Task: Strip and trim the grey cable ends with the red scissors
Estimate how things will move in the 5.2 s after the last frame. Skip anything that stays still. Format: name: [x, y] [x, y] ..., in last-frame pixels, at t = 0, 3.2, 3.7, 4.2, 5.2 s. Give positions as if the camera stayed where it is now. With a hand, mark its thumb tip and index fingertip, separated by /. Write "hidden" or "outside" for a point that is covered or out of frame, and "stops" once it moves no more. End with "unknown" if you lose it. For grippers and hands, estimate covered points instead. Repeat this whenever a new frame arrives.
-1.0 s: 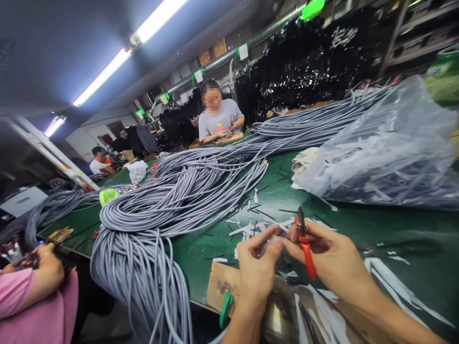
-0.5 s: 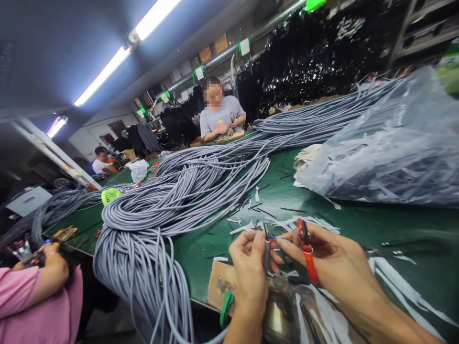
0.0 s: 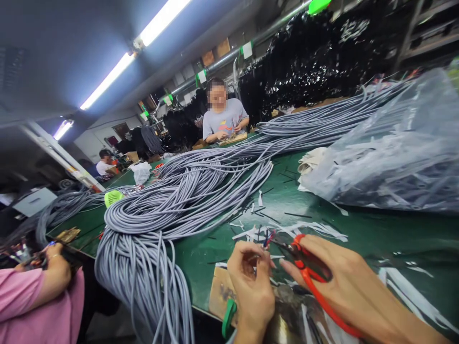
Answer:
red scissors: [308, 270] [325, 237] stops
grey cable: hidden hidden [179, 249] [300, 264] [267, 246]
right hand: [284, 251]/[298, 262] [308, 264]/[284, 261] [285, 257]/[281, 263] [297, 243]/[296, 239] [288, 244]/[290, 265]

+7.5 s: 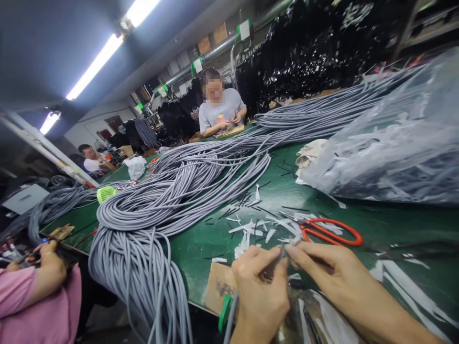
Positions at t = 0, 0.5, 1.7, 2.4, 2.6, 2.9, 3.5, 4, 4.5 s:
grey cable: [278, 255] [267, 252] [270, 245] [275, 244] [275, 244] [284, 250] [279, 248] [277, 259] [285, 249]
left hand: [277, 255]/[290, 253] [268, 249]/[277, 242] [269, 235]/[274, 247] [277, 236]/[281, 252] [276, 238]/[276, 248] [284, 255]/[284, 241] [282, 245]/[284, 244] [308, 258]/[303, 273] [295, 254]/[286, 249]

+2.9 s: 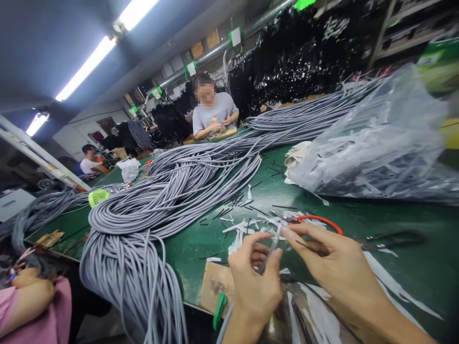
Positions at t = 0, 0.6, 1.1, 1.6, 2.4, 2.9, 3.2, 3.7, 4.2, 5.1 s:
grey cable: [273, 246] [269, 244] [267, 254] [274, 244] [264, 246] [264, 251] [264, 250] [265, 248] [274, 247] [274, 245]
left hand: [274, 250]/[273, 238] [271, 241]/[273, 240] [294, 252]/[291, 266] [282, 249]/[275, 245] [271, 248]/[268, 240] [267, 250]/[270, 244] [264, 248]/[271, 246] [262, 248]/[271, 247] [276, 252]/[280, 245] [274, 251]/[277, 239]
right hand: [283, 231]/[279, 239] [279, 236]/[278, 257] [279, 239]/[270, 235] [291, 240]/[269, 247] [298, 236]/[286, 242] [298, 245]/[280, 246] unknown

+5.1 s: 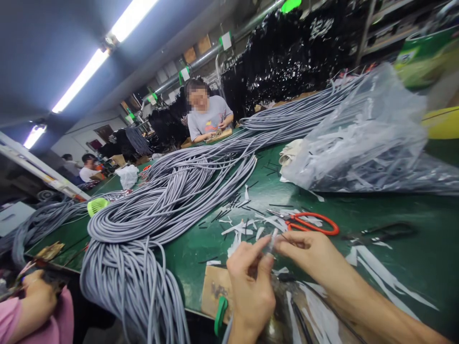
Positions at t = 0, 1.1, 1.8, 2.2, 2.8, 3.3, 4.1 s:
grey cable: [270, 246] [262, 246] [281, 262] [282, 264] [256, 244] stops
left hand: [270, 252]/[273, 239] [263, 245]/[248, 232] [278, 257]/[293, 273] [276, 261]/[296, 269] [252, 244]/[263, 234] [251, 241]/[261, 235] [258, 243]/[267, 233]
right hand: [272, 238]/[277, 251] [273, 244]/[262, 258] [272, 238]/[290, 261] [273, 245]/[304, 273] [265, 248]/[273, 267] [264, 255]/[281, 285] [266, 246]/[283, 278]

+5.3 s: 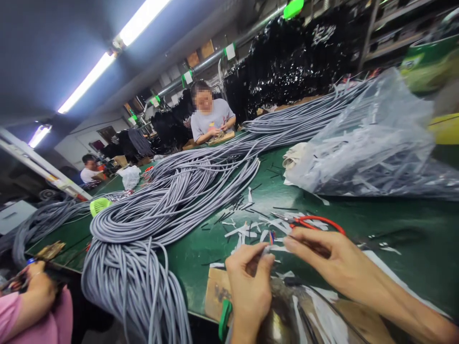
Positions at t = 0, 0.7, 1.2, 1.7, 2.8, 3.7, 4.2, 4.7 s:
red scissors: [313, 224] [313, 224] [300, 224] hidden [301, 256] [298, 264] [295, 270] [292, 256]
grey cable: [267, 250] [285, 261] [259, 246] [245, 258] [268, 252] [249, 254] [256, 257] [266, 260]
left hand: [274, 252]/[275, 248] [285, 260]/[300, 269] [261, 247]/[261, 235] [245, 259]/[257, 278] [269, 257]/[265, 239] [251, 259]/[256, 269] [256, 258]/[260, 269] [266, 256]/[255, 254]
right hand: [274, 246]/[287, 257] [273, 231]/[309, 253] [299, 237]/[300, 246] unknown

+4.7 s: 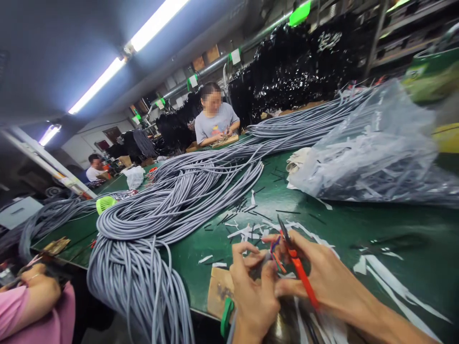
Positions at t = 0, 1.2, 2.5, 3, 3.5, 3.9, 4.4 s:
red scissors: [293, 255] [310, 223] stops
grey cable: hidden hidden [201, 231] [230, 238] [296, 256] [282, 273] [300, 253]
left hand: [268, 255]/[257, 253] [237, 327]/[238, 323] [196, 220]/[192, 216] unknown
right hand: [269, 266]/[281, 256] [282, 236]/[283, 243] [283, 239]/[282, 244] [292, 243]/[285, 246] [297, 254]/[289, 259] [290, 244]/[294, 255] [291, 235]/[303, 243]

